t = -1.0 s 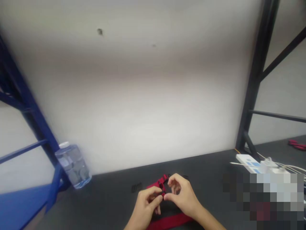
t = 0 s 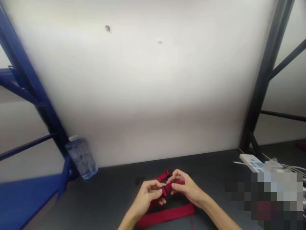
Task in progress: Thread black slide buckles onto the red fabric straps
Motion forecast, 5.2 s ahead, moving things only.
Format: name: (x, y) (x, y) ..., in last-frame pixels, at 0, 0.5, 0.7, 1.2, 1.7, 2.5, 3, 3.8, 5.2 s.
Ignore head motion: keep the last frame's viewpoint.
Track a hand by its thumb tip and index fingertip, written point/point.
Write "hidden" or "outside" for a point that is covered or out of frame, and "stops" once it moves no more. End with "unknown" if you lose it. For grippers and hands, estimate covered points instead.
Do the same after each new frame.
red fabric strap: (164, 192) (162, 189) (163, 189) (149, 180) (153, 186) (155, 189) (155, 191) (165, 188) (162, 209)
black plastic loop buckle: (171, 181) (173, 181) (176, 180) (188, 174) (188, 182) (191, 178) (190, 180) hidden hidden
black slide buckle: (164, 190) (163, 189) (161, 190) (149, 177) (156, 180) (159, 185) (159, 187) (162, 187) hidden
left hand: (165, 191)/(165, 192) (163, 187)/(163, 189) (161, 186)/(161, 189) (149, 177)/(149, 181) (156, 180)/(156, 183) (158, 184)/(158, 187) (159, 186)/(158, 188) (167, 193)/(165, 183) (154, 187)/(155, 183)
right hand: (173, 184)/(175, 180) (172, 180)/(175, 178) (177, 177)/(177, 177) (190, 177)/(187, 175) (191, 190)/(187, 185) (192, 182)/(190, 177) (187, 174)/(187, 175) (170, 186)/(174, 191) (173, 197)/(177, 201)

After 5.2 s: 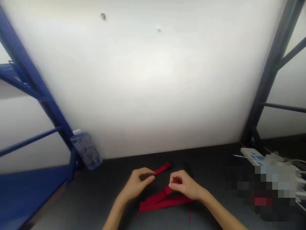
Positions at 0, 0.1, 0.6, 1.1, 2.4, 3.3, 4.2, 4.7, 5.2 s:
red fabric strap: (159, 196) (162, 194) (164, 197) (165, 201) (163, 203) stops
red fabric strap with black buckles: (162, 169) (162, 169) (162, 169) (162, 169) (162, 169) (162, 178) (163, 179) (163, 177) (166, 176)
left hand: (152, 177)/(154, 174) (161, 188)/(163, 186) (161, 197)/(162, 197) (160, 201)/(160, 201) (163, 197)/(160, 191) (161, 177)/(160, 188) (163, 176)/(162, 187) (163, 177)/(162, 186) (163, 180)/(160, 177)
right hand: (170, 186)/(175, 190) (170, 187)/(174, 190) (177, 194)/(180, 193) (181, 201)/(182, 196) (180, 185)/(180, 177) (172, 178)/(165, 172) (167, 183)/(162, 176) (165, 182)/(165, 175) (166, 179)/(169, 173)

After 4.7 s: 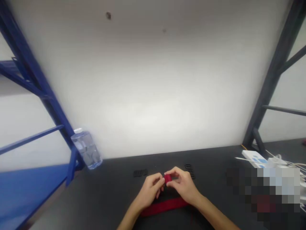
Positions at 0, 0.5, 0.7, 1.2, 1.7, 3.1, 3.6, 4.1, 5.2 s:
red fabric strap with black buckles: (167, 179) (171, 178) (170, 179) (170, 179) (166, 175) (166, 176) (169, 180) (173, 175) (167, 177)
left hand: (165, 178)/(164, 188) (166, 181)/(163, 178) (165, 183)/(163, 177) (165, 182)/(164, 183) (165, 177)/(166, 182) (167, 180)/(169, 181) (169, 184)/(170, 186) (167, 180)/(169, 182) (163, 179)/(163, 182)
right hand: (168, 183)/(167, 176) (169, 181)/(172, 174) (168, 182)/(171, 174) (168, 181)/(170, 177) (170, 175)/(171, 177) (169, 180)/(173, 182) (172, 175)/(172, 175) (181, 164)/(176, 168) (174, 174)/(176, 172)

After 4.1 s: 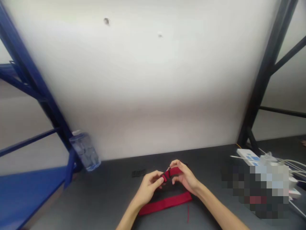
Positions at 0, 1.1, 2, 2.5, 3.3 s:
red fabric strap with black buckles: (170, 174) (164, 176) (161, 175) (161, 173) (159, 171)
left hand: (164, 179)/(167, 180) (160, 178)/(161, 181) (154, 172)/(154, 177) (154, 172)/(155, 177) (152, 171)/(152, 176)
right hand: (177, 163)/(173, 167) (172, 173)/(174, 171) (171, 177)/(170, 170) (171, 174)/(170, 169) (176, 166)/(171, 162)

